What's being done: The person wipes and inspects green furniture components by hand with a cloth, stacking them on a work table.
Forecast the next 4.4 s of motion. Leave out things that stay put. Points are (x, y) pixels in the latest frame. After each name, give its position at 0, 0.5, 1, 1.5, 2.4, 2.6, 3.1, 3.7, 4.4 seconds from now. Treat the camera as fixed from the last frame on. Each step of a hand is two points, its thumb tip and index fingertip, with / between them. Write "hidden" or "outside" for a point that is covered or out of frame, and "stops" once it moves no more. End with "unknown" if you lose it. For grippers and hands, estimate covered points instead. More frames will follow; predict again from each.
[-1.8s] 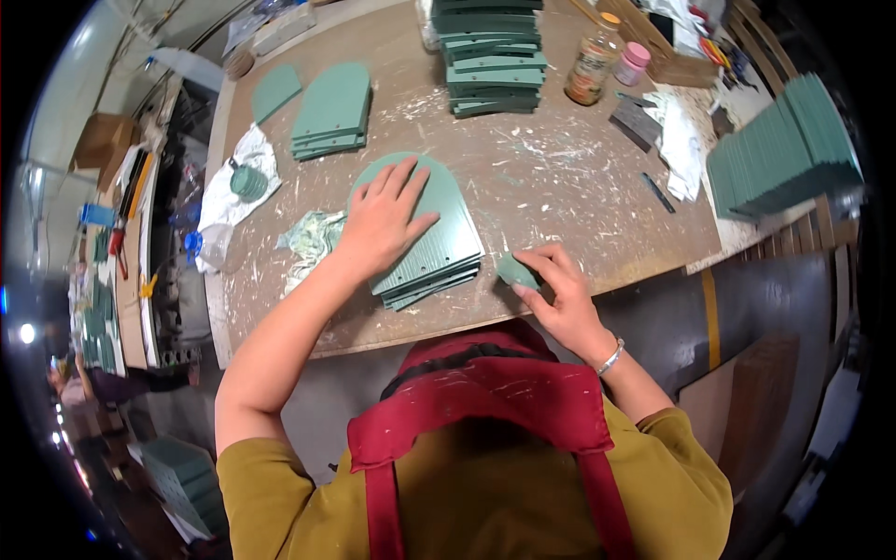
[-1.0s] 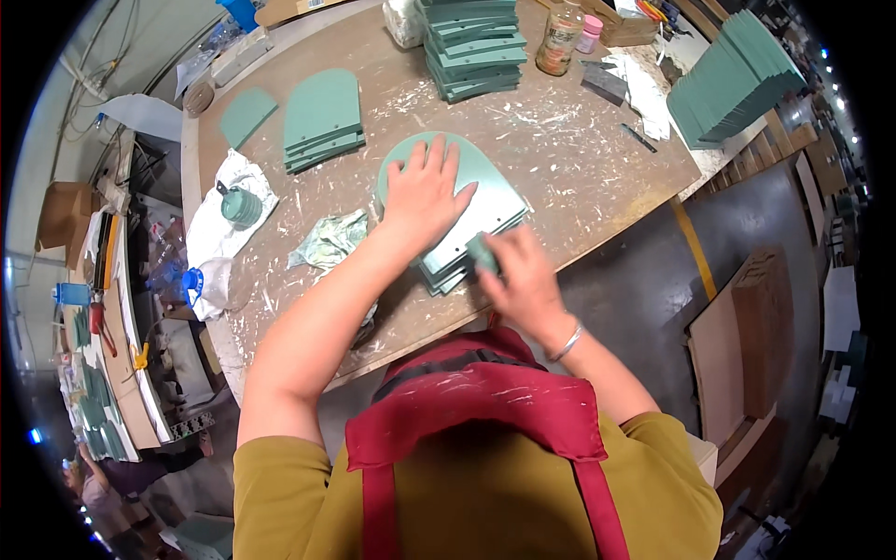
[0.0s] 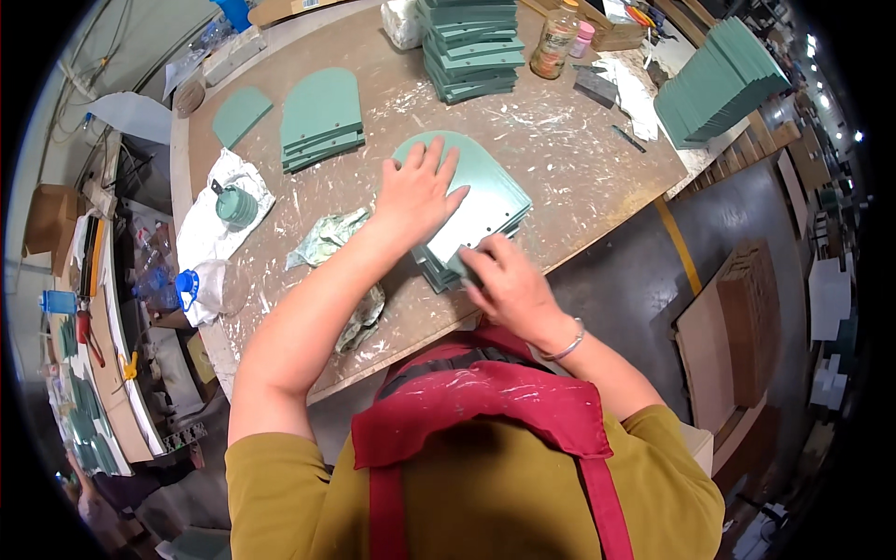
small green sponge pad: (462, 265) (492, 183) (470, 173) (459, 189) (418, 243) (415, 243) (524, 148) (571, 169) (554, 166)
paint-stained white cloth: (336, 249) (345, 266) (393, 259) (366, 203) (480, 167) (479, 166) (341, 265) stops
green arched panel: (459, 196) (440, 196) (440, 196) (443, 196) (466, 201) (461, 200) (463, 181) (404, 152) (313, 109)
left hand: (458, 191)/(450, 151) (370, 314)/(352, 274) (382, 280)/(378, 266) (373, 186)/(362, 164) (503, 160)/(495, 144) (506, 147)/(490, 140) (388, 218)/(364, 178) (378, 198)/(373, 169) (285, 139)/(285, 126)
right hand: (472, 280)/(466, 252) (496, 196)/(490, 173) (479, 175)/(470, 160) (465, 200)/(453, 183) (416, 257)/(405, 230) (414, 261)/(401, 232) (536, 156)/(528, 129) (585, 171)/(575, 156) (566, 168)/(561, 149)

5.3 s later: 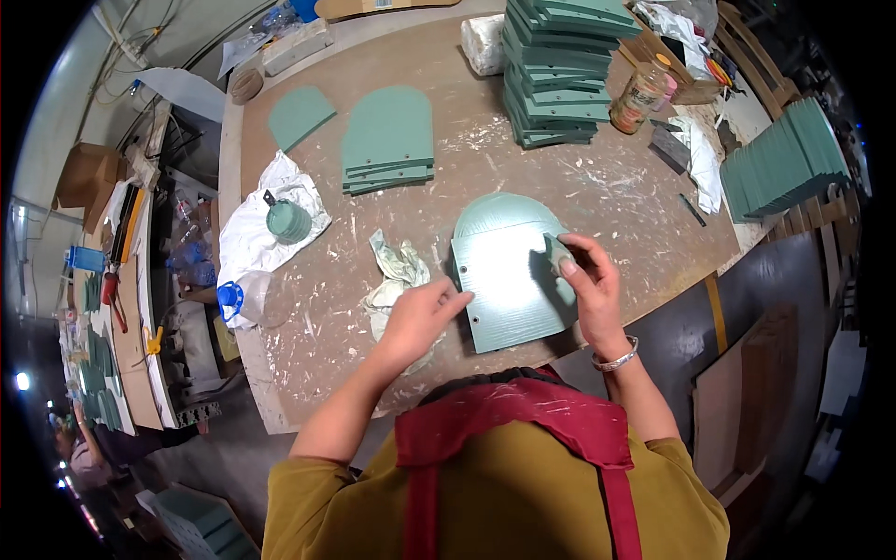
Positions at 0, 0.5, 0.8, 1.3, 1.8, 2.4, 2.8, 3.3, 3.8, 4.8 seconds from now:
small green sponge pad: (557, 253) (466, 196) (331, 275) (312, 194) (280, 207) (300, 205) (288, 201) (299, 205) (327, 203) (455, 236)
left hand: (466, 299)/(446, 307) (229, 182)/(229, 179) (278, 192)/(273, 189) (256, 189)/(256, 191) (255, 183)/(258, 191) (252, 197)/(252, 199) (257, 199)/(255, 199) (256, 203)/(256, 203) (263, 202)/(259, 203) (546, 327)/(561, 293)
right hand: (559, 264)/(557, 238) (473, 208)/(463, 179) (336, 288)/(326, 260) (327, 202)/(305, 184) (297, 194)/(276, 201) (298, 196)/(300, 205) (285, 202)/(295, 207) (296, 189)/(296, 203) (332, 204)/(327, 194) (467, 234)/(458, 221)

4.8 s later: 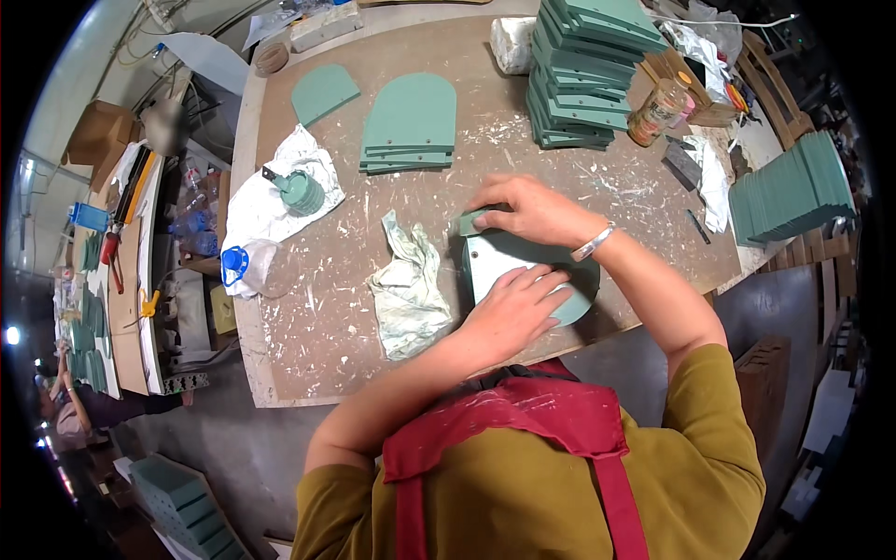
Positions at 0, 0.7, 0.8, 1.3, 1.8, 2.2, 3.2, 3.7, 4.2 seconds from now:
small green sponge pad: (472, 223) (505, 222) (521, 218) (571, 223) (610, 254) (592, 313) (604, 292) (600, 303) (529, 371)
green arched panel: (526, 276) (524, 272) (523, 272) (528, 265) (525, 265) (528, 267) (534, 264) stops
left hand: (550, 323)/(569, 290) (555, 328)/(565, 295) (554, 326)/(566, 291) (549, 323)/(562, 292) (536, 306)/(553, 276) (536, 294)/(553, 263) (534, 284)/(558, 255) (536, 278)/(561, 252) (541, 278)/(564, 249)
right hand: (484, 221)/(476, 209) (512, 221)/(512, 206) (526, 217)/(526, 205) (581, 225)/(581, 213) (615, 257)/(615, 242) (596, 322)/(602, 309) (603, 297)/(612, 291) (599, 315)/(610, 299) (523, 385)/(539, 369)

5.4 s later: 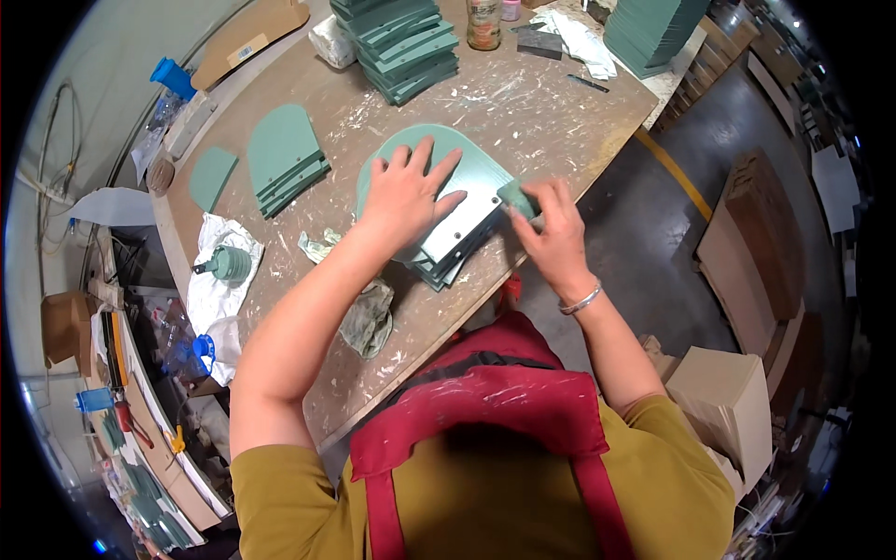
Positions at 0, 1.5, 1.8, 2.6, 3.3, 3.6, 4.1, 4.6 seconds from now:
small green sponge pad: (517, 199) (532, 189) (568, 156) (418, 142) (410, 137) (425, 176) (427, 180) (418, 196)
paint-stained white cloth: (361, 308) (361, 308) (361, 308) (458, 209) (411, 230) (388, 234) (375, 197) (374, 164)
green arched panel: (442, 192) (445, 190) (445, 189) (441, 191) (419, 193) (440, 183) stops
left hand: (456, 196)/(455, 151) (457, 195)/(453, 152) (366, 268)/(339, 231) (469, 258)/(483, 223) (406, 297)/(425, 249) (387, 262)/(377, 216) (367, 208)/(359, 181) (364, 179)/(356, 150)
right hand: (515, 211)/(526, 191) (543, 200)/(544, 176) (573, 162)/(572, 144) (419, 127)/(415, 133) (418, 128)/(411, 129) (440, 167)/(427, 160) (441, 171)/(431, 159) (425, 193)/(417, 181)

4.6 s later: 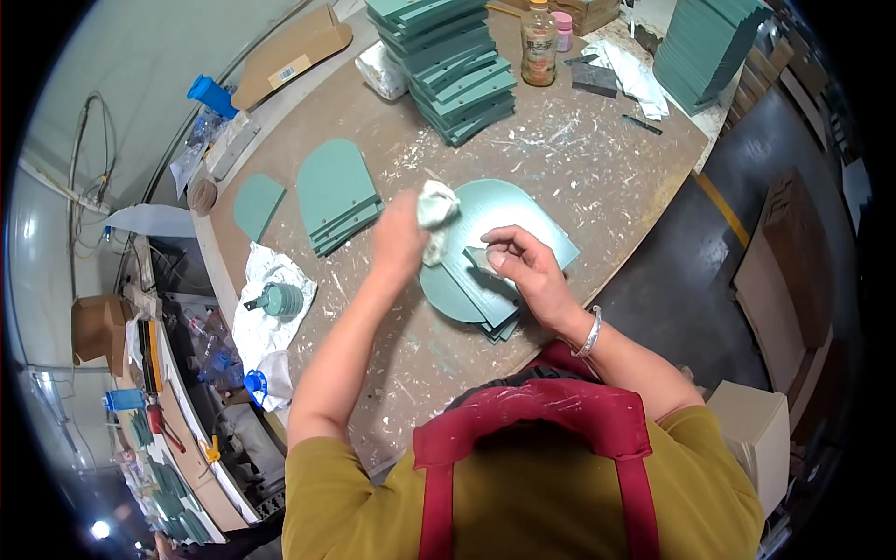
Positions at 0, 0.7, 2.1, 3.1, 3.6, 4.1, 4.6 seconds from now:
small green sponge pad: (484, 259) (480, 270) (464, 280) (527, 266) (545, 208) (532, 202) (522, 155)
paint-stained white cloth: (435, 214) (477, 173) (546, 195) (401, 228) (402, 354) stops
green arched panel: (504, 242) (505, 241) (499, 251) (510, 241) (488, 251) (473, 253) (330, 190)
left hand: (423, 226)/(415, 196) (473, 182)/(471, 157) (525, 196)/(538, 176) (388, 238)/(375, 215) (468, 316)/(426, 276) (487, 305)/(432, 277) (292, 205)/(277, 196)
right hand: (492, 259)/(483, 242) (478, 273)/(477, 256) (459, 292)/(462, 262) (517, 272)/(509, 246) (560, 196)/(542, 198) (546, 188)/(523, 184) (539, 142)/(517, 143)

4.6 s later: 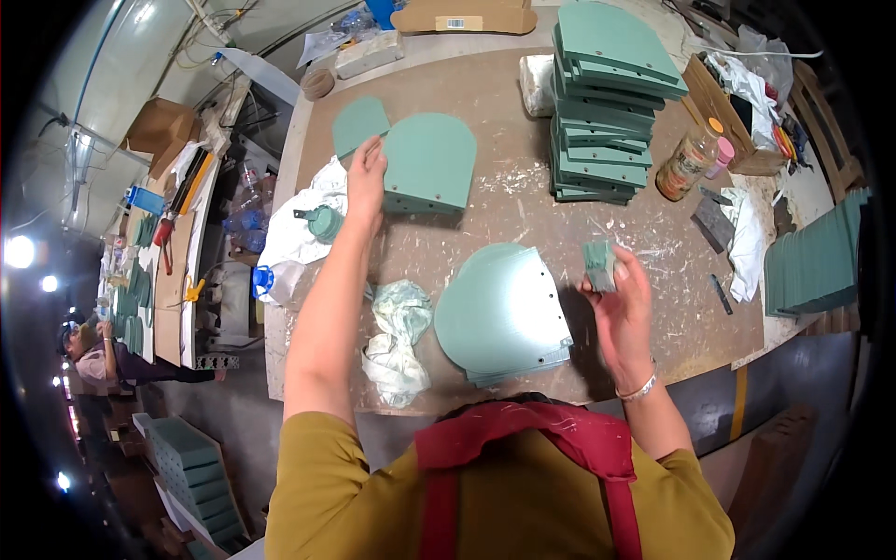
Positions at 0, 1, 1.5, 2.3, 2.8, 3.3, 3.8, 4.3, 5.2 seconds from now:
small green sponge pad: (599, 265) (586, 279) (552, 239) (540, 257) (453, 314) (487, 276) (539, 251) (542, 250) (547, 249)
green arched panel: (501, 316) (504, 318) (494, 297) (495, 328) (504, 339) (506, 334) (511, 326) (517, 317) (521, 337)
left hand: (385, 155)/(378, 137) (449, 325)/(447, 308) (447, 270)/(450, 258) (537, 375)/(538, 323) (548, 382)/(552, 333) (548, 381)/(553, 333) (545, 382)/(554, 334) (566, 366)/(567, 319) (520, 360)/(532, 318)
right hand: (620, 266)/(604, 249) (605, 274)/(592, 268) (559, 242)/(555, 230) (546, 264)/(539, 247) (465, 316)/(449, 304) (498, 283)/(489, 271) (545, 251)/(544, 238) (608, 232)/(604, 218) (555, 251)/(552, 236)

